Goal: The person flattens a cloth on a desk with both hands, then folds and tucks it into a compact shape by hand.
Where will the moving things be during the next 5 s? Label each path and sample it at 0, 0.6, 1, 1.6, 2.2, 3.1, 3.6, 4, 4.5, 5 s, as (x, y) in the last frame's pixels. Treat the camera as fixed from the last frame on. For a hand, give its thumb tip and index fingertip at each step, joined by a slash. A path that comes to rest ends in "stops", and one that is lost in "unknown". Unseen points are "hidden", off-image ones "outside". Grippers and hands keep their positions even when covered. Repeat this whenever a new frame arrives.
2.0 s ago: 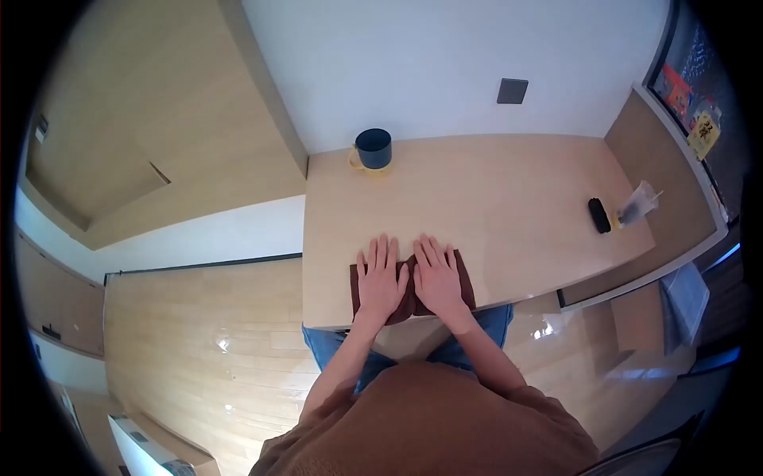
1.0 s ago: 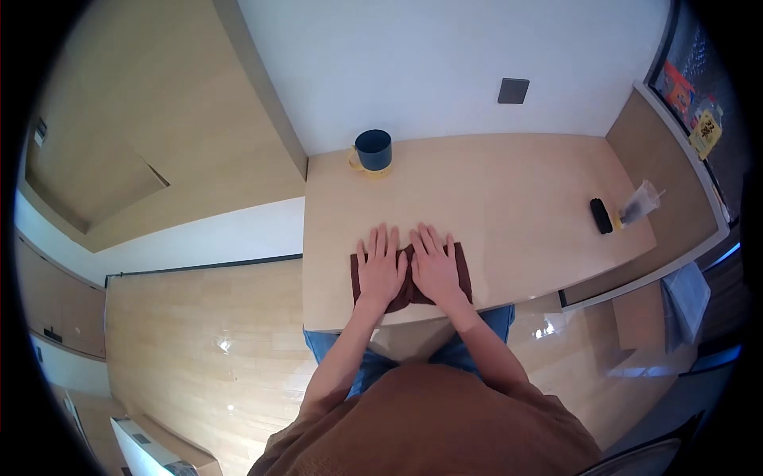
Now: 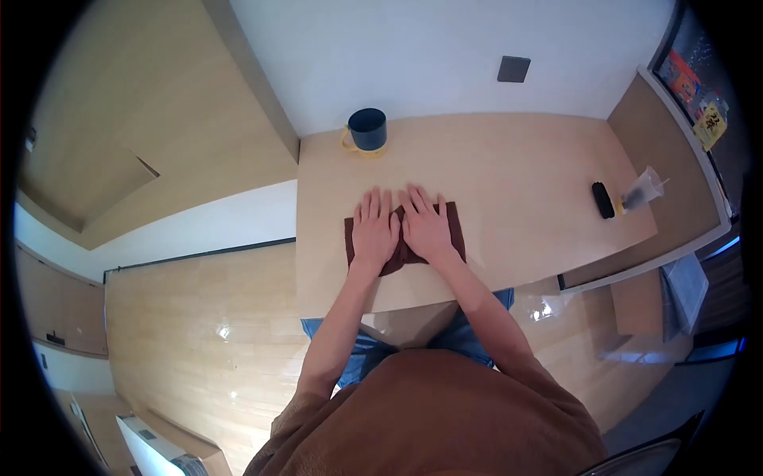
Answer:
dark brown cloth: (403, 237) (404, 248) (400, 232) (403, 261) (405, 265) (399, 245) (402, 280) (394, 231) (405, 285) (395, 235)
left hand: (394, 216)/(386, 192) (393, 227)/(388, 200) (390, 213)/(384, 188) (394, 241)/(384, 213) (395, 247)/(384, 219) (390, 225)/(382, 201) (391, 258)/(380, 228) (383, 211)/(379, 188) (391, 265)/(376, 237) (383, 209)/(376, 185)
right hand: (405, 218)/(404, 194) (403, 226)/(404, 199) (402, 212)/(401, 189) (409, 239)/(408, 211) (409, 246)/(410, 219) (402, 226)/(402, 201) (410, 256)/(409, 227) (394, 207)/(392, 184) (414, 269)/(414, 240) (396, 211)/(394, 188)

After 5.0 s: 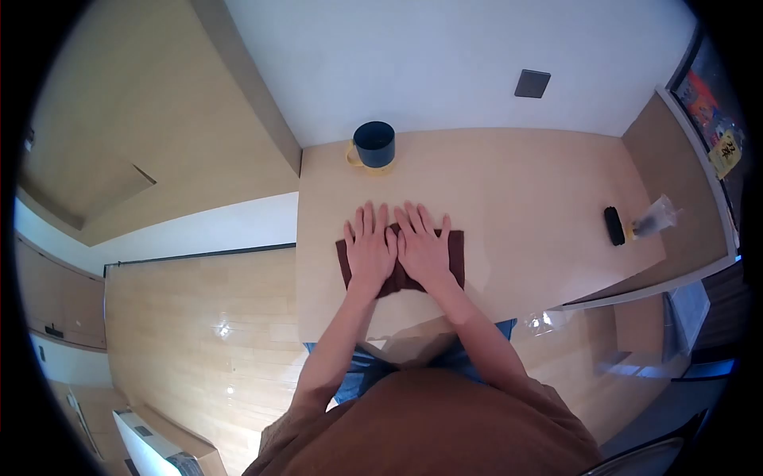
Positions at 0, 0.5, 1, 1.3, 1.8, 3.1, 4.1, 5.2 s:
dark brown cloth: (399, 259) (407, 308) (397, 258) (393, 245) (403, 310) (387, 280) (401, 297) (394, 228)
left hand: (388, 232)/(382, 205) (387, 284)/(373, 255) (380, 237)/(373, 210) (370, 228)/(358, 205) (388, 322)/(377, 296) (343, 308)/(337, 285) (372, 326)/(367, 313) (375, 207)/(374, 219)
right hand: (402, 235)/(401, 210) (419, 290)/(422, 261) (399, 235)/(403, 204) (402, 230)/(402, 206) (414, 322)/(417, 298) (482, 293)/(485, 272) (455, 317)/(458, 298) (400, 210)/(412, 218)

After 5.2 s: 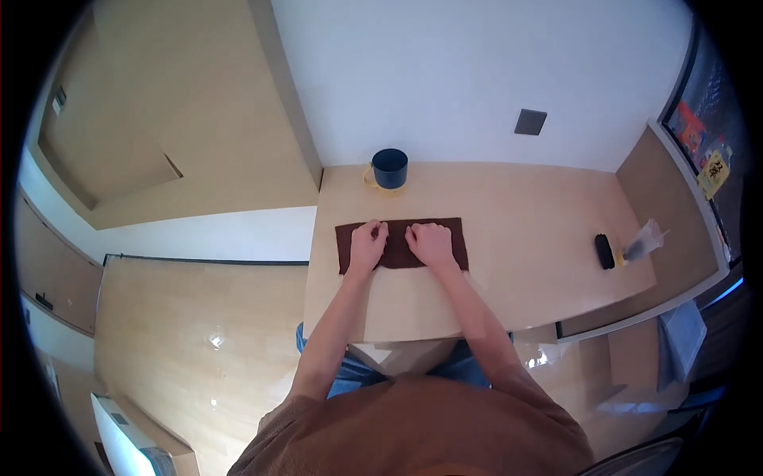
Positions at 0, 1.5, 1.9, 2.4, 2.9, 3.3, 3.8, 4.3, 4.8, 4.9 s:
dark brown cloth: (401, 244) (399, 308) (400, 283) (398, 238) (471, 278) (532, 249) (541, 205) (542, 192) stops
left hand: (386, 223)/(384, 234) (392, 301)/(384, 307) (395, 270)/(389, 281) (390, 225)/(384, 230) (471, 264)/(461, 269) (532, 236)/(525, 239) (541, 194)/(535, 196) (542, 181)/(536, 183) stops
right hand: (408, 228)/(417, 237) (406, 299)/(416, 309) (403, 265)/(410, 280) (401, 220)/(405, 233) (478, 267)/(479, 282) (540, 238)/(537, 251) (549, 198)/(548, 205) (548, 184)/(548, 191) stops

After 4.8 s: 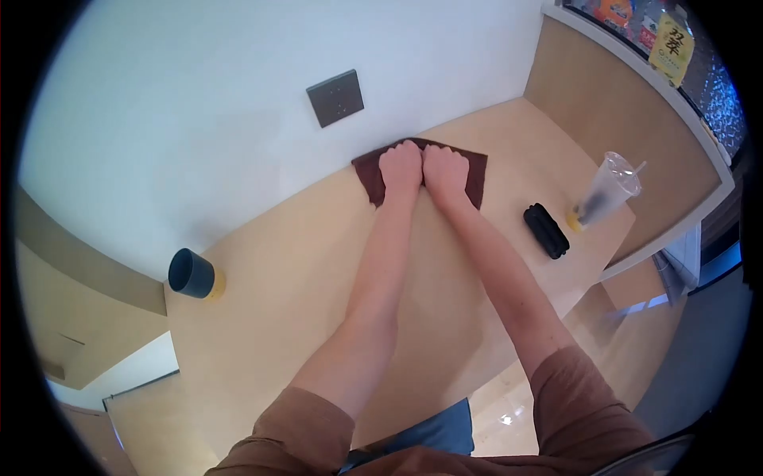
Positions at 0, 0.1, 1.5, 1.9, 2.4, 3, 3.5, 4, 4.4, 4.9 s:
dark brown cloth: (422, 169) (422, 172) (207, 348) (196, 311) (234, 266) (333, 274) (335, 368) (346, 241) (344, 211) (341, 203)
blue and yellow mug: (195, 275) (195, 275) (195, 275) (195, 275) (259, 225) (438, 167) stops
left hand: (417, 150)/(409, 156) (416, 153)/(409, 158) (197, 354)/(195, 354) (187, 317)/(189, 319) (231, 258)/(230, 259) (333, 276)/(309, 256) (347, 373)/(328, 339) (344, 233)/(340, 203) (339, 204)/(330, 179) (339, 205)/(322, 183)
right hand: (424, 152)/(432, 158) (426, 155)/(433, 159) (196, 354)/(187, 344) (182, 303)/(176, 302) (229, 246)/(224, 240) (348, 258)/(337, 244) (358, 380)/(348, 350) (349, 243)/(355, 211) (345, 210)/(346, 179) (351, 204)/(350, 182)

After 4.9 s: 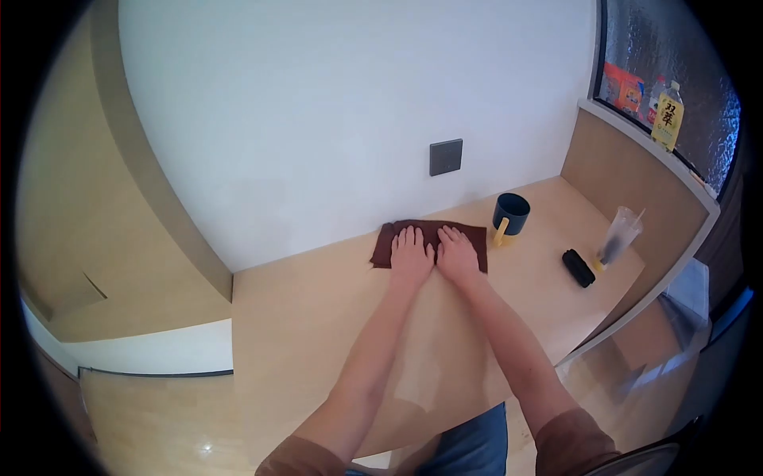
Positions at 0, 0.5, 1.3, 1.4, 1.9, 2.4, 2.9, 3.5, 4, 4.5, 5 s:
dark brown cloth: (430, 245) (401, 241) (267, 277) (268, 275) (270, 298) (289, 444) (300, 448) (340, 341) (348, 329) (350, 328) (350, 323)
left hand: (428, 247)/(416, 229) (400, 245)/(383, 230) (263, 280)/(256, 272) (264, 280)/(258, 273) (269, 303)/(250, 292) (294, 459)/(260, 437) (290, 464)/(272, 443) (254, 402)/(241, 386) (251, 406)/(237, 395) (261, 409)/(244, 397) (265, 416)/(250, 405)
right hand: (440, 245)/(440, 230) (410, 239)/(406, 226) (263, 283)/(258, 271) (265, 282)/(258, 268) (275, 299)/(270, 280) (318, 471)/(292, 443) (299, 464)/(265, 441) (349, 341)/(335, 317) (356, 328)/(344, 307) stops

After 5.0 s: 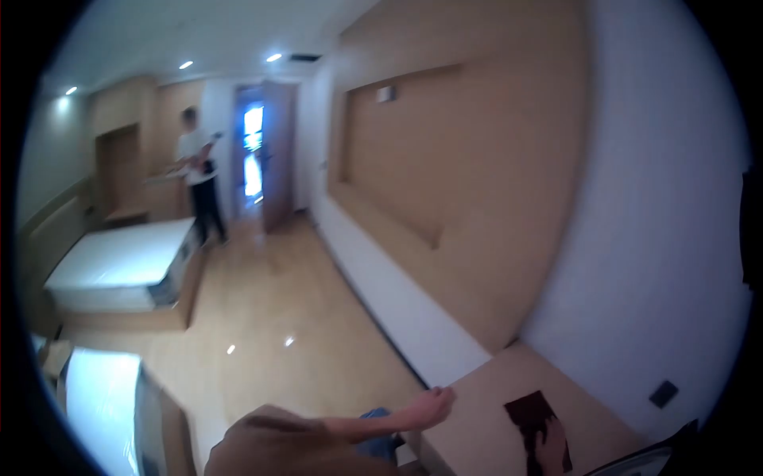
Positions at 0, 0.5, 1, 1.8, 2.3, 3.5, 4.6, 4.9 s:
dark brown cloth: (538, 428) (541, 438) (521, 442) (518, 435) stops
left hand: (448, 407)/(449, 395) (452, 407)/(453, 390) (520, 393)/(525, 384) (267, 454)/(267, 454) (280, 453)/(282, 452) (280, 475)/(282, 473) outside outside
right hand: (539, 434)/(549, 420) (530, 435)/(540, 419) (508, 445)/(509, 432) (514, 443)/(518, 429) stops

